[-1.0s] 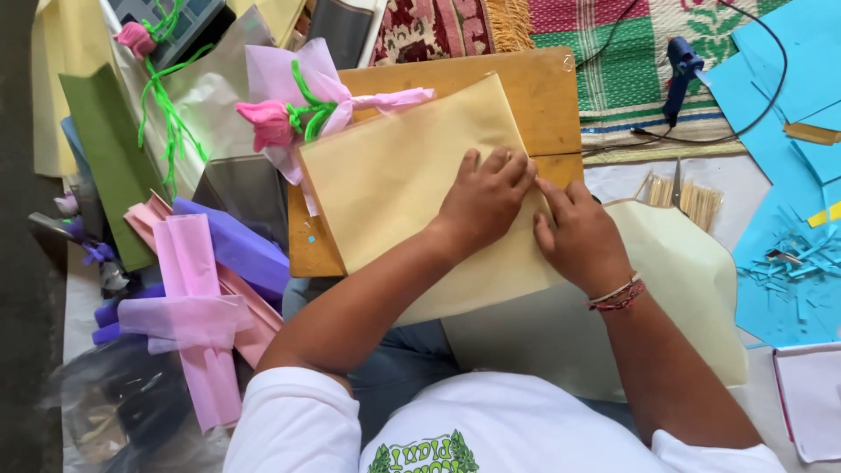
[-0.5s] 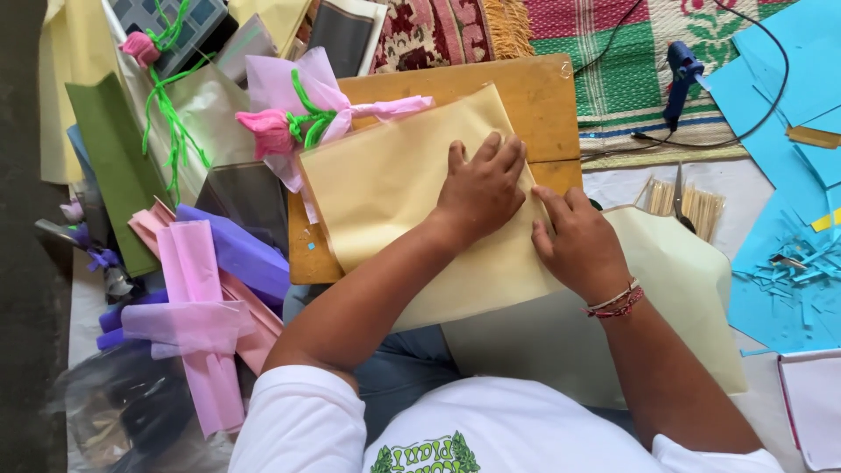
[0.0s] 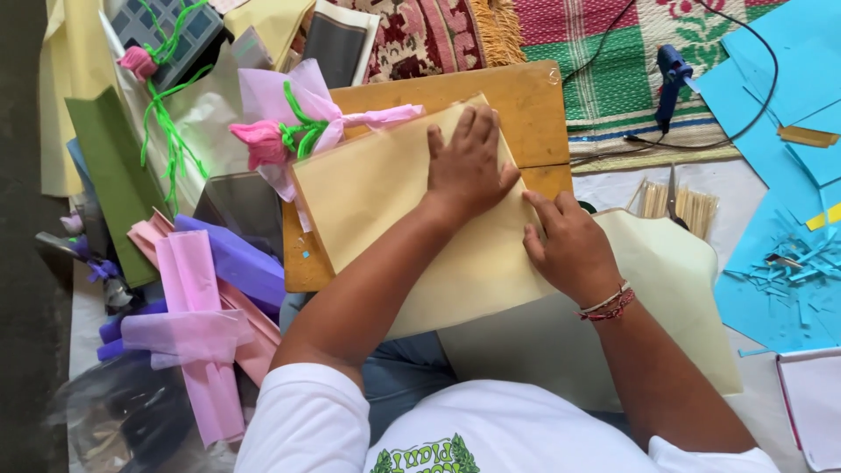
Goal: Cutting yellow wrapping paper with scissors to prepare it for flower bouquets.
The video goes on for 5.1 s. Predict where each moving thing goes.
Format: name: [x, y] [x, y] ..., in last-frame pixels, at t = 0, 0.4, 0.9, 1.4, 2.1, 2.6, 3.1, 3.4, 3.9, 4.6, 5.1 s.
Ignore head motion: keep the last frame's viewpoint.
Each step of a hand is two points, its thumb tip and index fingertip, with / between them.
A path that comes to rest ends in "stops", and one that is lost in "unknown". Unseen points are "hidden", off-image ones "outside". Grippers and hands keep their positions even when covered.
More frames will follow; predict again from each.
folded yellow wrapping paper: [415, 217] [417, 213] [422, 209] [425, 209] [427, 204] [432, 208] stops
left hand: [504, 168]/[490, 117] [507, 138]/[478, 89] [516, 153]/[502, 106] [526, 158]/[501, 105] [541, 163]/[497, 95] [540, 162]/[497, 94] [540, 165]/[498, 95] [538, 165]/[497, 94] [538, 163]/[496, 93] [537, 164]/[496, 94] [518, 150]/[492, 95]
right hand: [529, 225]/[529, 194] [530, 228]/[527, 192] [532, 221]/[524, 170] [531, 222]/[526, 182] [565, 257]/[549, 219] [571, 268]/[559, 239] [561, 252]/[553, 240] [559, 248]/[555, 236] [567, 262]/[563, 256] [690, 191]/[694, 189] [654, 227]/[686, 228]

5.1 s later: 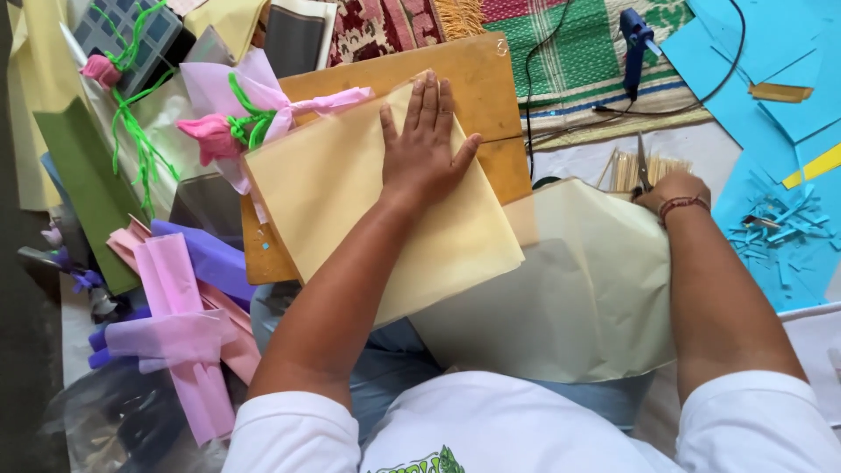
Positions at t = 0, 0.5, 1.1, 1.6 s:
black-handled scissors: [643, 171] [725, 171] [691, 373] [551, 399]
left hand: [474, 136]/[443, 83] [468, 145]/[451, 99] [457, 156]/[450, 142] [485, 185]/[448, 128]
right hand: [632, 201]/[665, 199] [722, 168]/[744, 171] [638, 294]/[638, 278] [575, 344]/[520, 351]

